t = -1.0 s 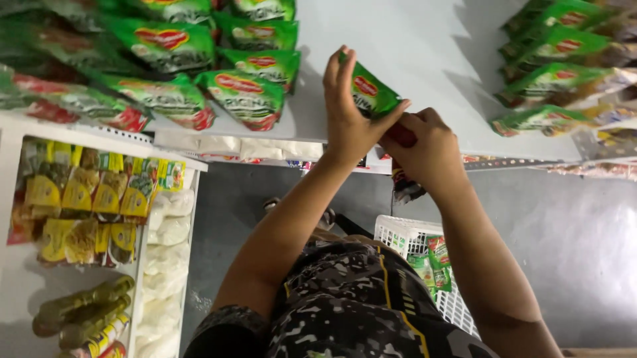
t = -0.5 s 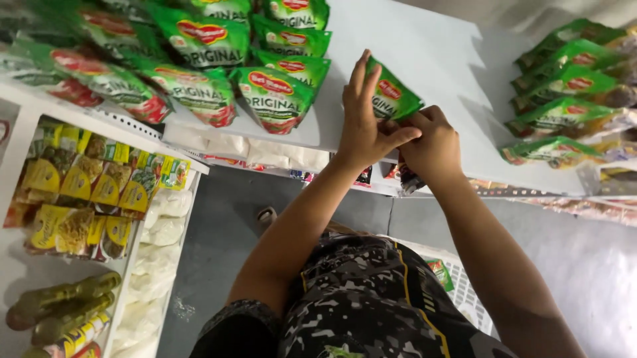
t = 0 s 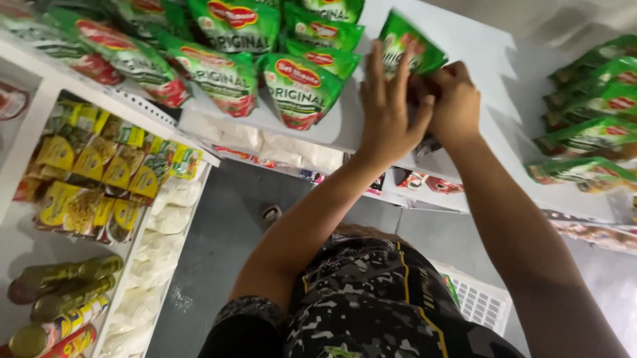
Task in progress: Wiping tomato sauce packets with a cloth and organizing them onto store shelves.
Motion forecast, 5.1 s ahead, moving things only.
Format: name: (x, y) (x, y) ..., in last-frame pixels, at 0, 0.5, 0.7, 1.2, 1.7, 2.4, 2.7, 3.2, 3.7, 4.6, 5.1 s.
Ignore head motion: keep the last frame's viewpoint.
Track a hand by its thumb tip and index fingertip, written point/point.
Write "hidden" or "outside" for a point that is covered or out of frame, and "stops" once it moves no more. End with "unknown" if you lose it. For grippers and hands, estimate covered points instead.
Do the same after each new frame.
green Del Monte tomato sauce pouch: (408, 50) outside outside hidden hidden hidden hidden hidden hidden hidden hidden
red and black cloth: (426, 124) (406, 60) (410, 53) (437, 128) outside outside (373, 351) (374, 345) stops
green Del Monte tomato sauce pouch: hidden hidden hidden hidden (465, 321) (465, 321) (421, 333) (447, 337) (467, 349) stops
green Del Monte tomato sauce pouch: hidden hidden hidden hidden hidden (373, 322) (373, 322) (373, 322) (393, 328) (455, 332) (447, 335)
left hand: (428, 98)/(405, 53) (430, 110)/(418, 74) (432, 111)/(424, 77) (424, 142)/(427, 117) (458, 218)/(465, 213) (388, 318)/(389, 314) (361, 308)/(363, 303) (389, 295)/(389, 290) (378, 323)/(382, 318) (401, 291)/(413, 288) (373, 294)/(372, 289)
right hand: (416, 85)/(427, 84) (395, 30)/(402, 25) (390, 33)/(391, 23) (425, 127)/(436, 119) outside outside/(400, 354) (373, 348)/(381, 336) (377, 343)/(377, 334) (377, 337)/(378, 328) stops

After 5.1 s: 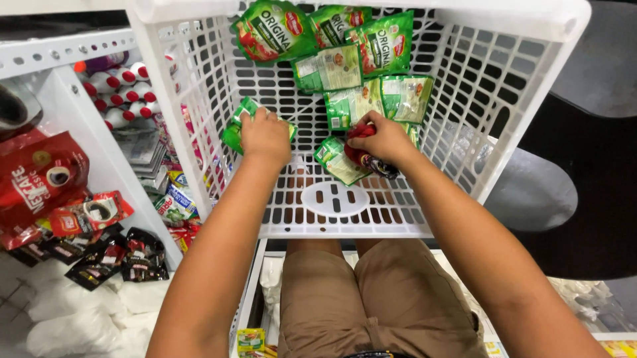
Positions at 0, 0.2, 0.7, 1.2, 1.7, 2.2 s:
red and black cloth: (367, 147) (367, 150) (370, 153) (381, 157) (371, 157) (375, 163)
green Del Monte tomato sauce pouch: (259, 117) (248, 98) stops
green Del Monte tomato sauce pouch: (354, 104) (354, 104) (335, 107) (280, 111) stops
green Del Monte tomato sauce pouch: (341, 161) (341, 161) (341, 161) (345, 158) (325, 150) (325, 150)
left hand: (284, 136)/(282, 126) (327, 121)/(317, 109) (311, 104)/(300, 101) (320, 160)/(337, 152) (323, 123)/(325, 110) (308, 125)/(300, 83)
right hand: (347, 144)/(358, 130) (348, 146)/(360, 131) (353, 153)/(361, 135) (369, 160)/(370, 132) (358, 162)/(361, 128) (369, 170)/(367, 131)

